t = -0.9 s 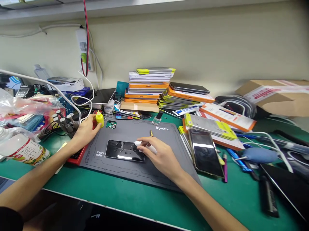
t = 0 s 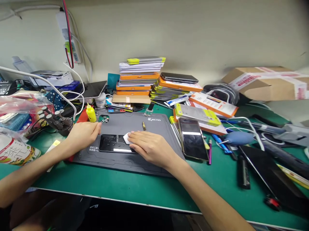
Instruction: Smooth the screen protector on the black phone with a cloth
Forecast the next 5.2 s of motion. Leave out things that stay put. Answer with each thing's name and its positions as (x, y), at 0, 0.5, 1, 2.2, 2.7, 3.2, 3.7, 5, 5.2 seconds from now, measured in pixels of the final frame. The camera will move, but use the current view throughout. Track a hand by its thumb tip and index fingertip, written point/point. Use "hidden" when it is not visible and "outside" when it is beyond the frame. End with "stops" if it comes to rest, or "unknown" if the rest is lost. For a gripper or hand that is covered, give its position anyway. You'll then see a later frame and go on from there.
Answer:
white cleaning cloth: (127, 138) (127, 137) (130, 145) (129, 139) (124, 140) (120, 144) (117, 143) (103, 144) (104, 139)
right hand: (131, 144)/(126, 141) (130, 151)/(122, 138) (128, 170)/(124, 149) (122, 160)/(127, 141) (120, 159)/(121, 142) (118, 165)/(117, 148) (119, 161)/(114, 147) (97, 165)/(100, 144) (94, 164)/(99, 140)

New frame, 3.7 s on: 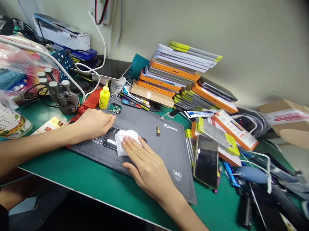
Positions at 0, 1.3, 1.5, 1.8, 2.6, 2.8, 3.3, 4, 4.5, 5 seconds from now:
white cleaning cloth: (126, 141) (108, 136) (110, 131) (116, 132) (128, 134) (122, 142) (131, 139) (136, 145) (143, 148) (147, 150)
left hand: (114, 119)/(105, 126) (112, 112)/(105, 123) (111, 110)/(103, 122) (112, 110)/(103, 121) (112, 112)/(104, 120) (113, 112)/(104, 120) (114, 113)/(104, 122) (114, 114)/(102, 124) (115, 115)/(103, 125) (115, 117)/(102, 126)
right hand: (123, 162)/(121, 143) (96, 159)/(104, 135) (93, 157)/(104, 130) (106, 158)/(111, 135) (117, 156)/(123, 137) (114, 168)/(118, 145) (127, 154)/(125, 142) (133, 157)/(129, 147) (141, 161)/(135, 152) (141, 165)/(138, 152)

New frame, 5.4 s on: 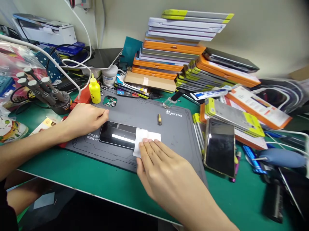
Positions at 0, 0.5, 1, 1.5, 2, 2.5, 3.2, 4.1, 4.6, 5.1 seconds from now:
white cleaning cloth: (145, 140) (141, 138) (141, 141) (134, 130) (126, 131) (118, 137) (106, 139) (105, 124) (135, 137) (147, 142)
left hand: (107, 113)/(96, 124) (108, 114)/(97, 124) (109, 115)/(98, 124) (109, 116)/(97, 125) (107, 98)/(93, 110) (109, 108)/(105, 121) (107, 105)/(104, 117) (106, 99)/(92, 111) (107, 104)/(96, 117) (110, 106)/(99, 119)
right hand: (138, 159)/(139, 142) (124, 166)/(139, 140) (116, 166)/(136, 139) (112, 160)/(129, 133) (109, 160)/(122, 135) (105, 162)/(116, 137) (104, 160)/(109, 137) (89, 157)/(100, 127) (135, 147)/(128, 141) (144, 156)/(139, 146)

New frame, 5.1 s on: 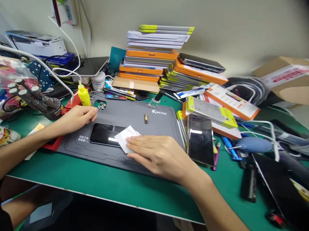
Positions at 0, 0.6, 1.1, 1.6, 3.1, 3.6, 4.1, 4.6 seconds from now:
white cleaning cloth: (127, 138) (128, 134) (137, 141) (136, 141) (141, 130) stops
left hand: (97, 110)/(89, 122) (98, 113)/(95, 121) (102, 120)/(99, 121) (102, 119)/(99, 122) (102, 144)/(108, 129) stops
right hand: (129, 152)/(126, 144) (133, 148)/(127, 143) (136, 140)/(136, 144) (130, 139)/(136, 142) (134, 139)/(130, 132) (133, 145)/(128, 139) (134, 146)/(128, 143) (135, 146)/(128, 142)

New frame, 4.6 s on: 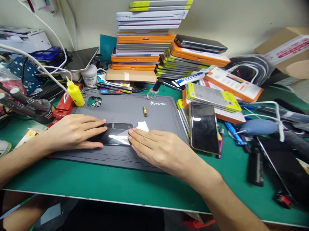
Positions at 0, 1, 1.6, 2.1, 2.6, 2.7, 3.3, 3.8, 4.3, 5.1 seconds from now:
left hand: (102, 145)/(106, 130) (103, 147)/(110, 121) (103, 143)/(110, 120) (102, 144)/(110, 125) (102, 142)/(110, 128) stops
right hand: (137, 144)/(129, 140) (137, 143)/(128, 141) (134, 145)/(128, 135) (134, 148)/(134, 120) (140, 134)/(134, 123) (139, 137)/(133, 123) (145, 130)/(136, 129) (148, 127)/(138, 125) (150, 128)/(135, 121) (148, 139)/(130, 132)

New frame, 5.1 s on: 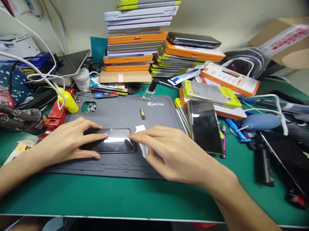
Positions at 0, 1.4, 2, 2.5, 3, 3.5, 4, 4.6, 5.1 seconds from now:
large smartphone with working display: (291, 165) (293, 147) outside (116, 142) (109, 134) (109, 136) (107, 138) (108, 139) (111, 136)
left hand: (99, 155)/(107, 136) (93, 142)/(101, 129) (87, 124)/(97, 119) (123, 168)/(111, 108) (99, 138)/(103, 110) (112, 173)/(109, 117) (108, 144)/(112, 117) (100, 129)/(112, 119) (101, 136)/(114, 117)
right hand: (147, 146)/(128, 139) (276, 152)/(302, 150) outside (136, 137)/(120, 108) (133, 132)/(118, 113) (129, 135)/(118, 113) (125, 137)/(118, 114) (127, 144)/(119, 116) (126, 134)/(119, 114)

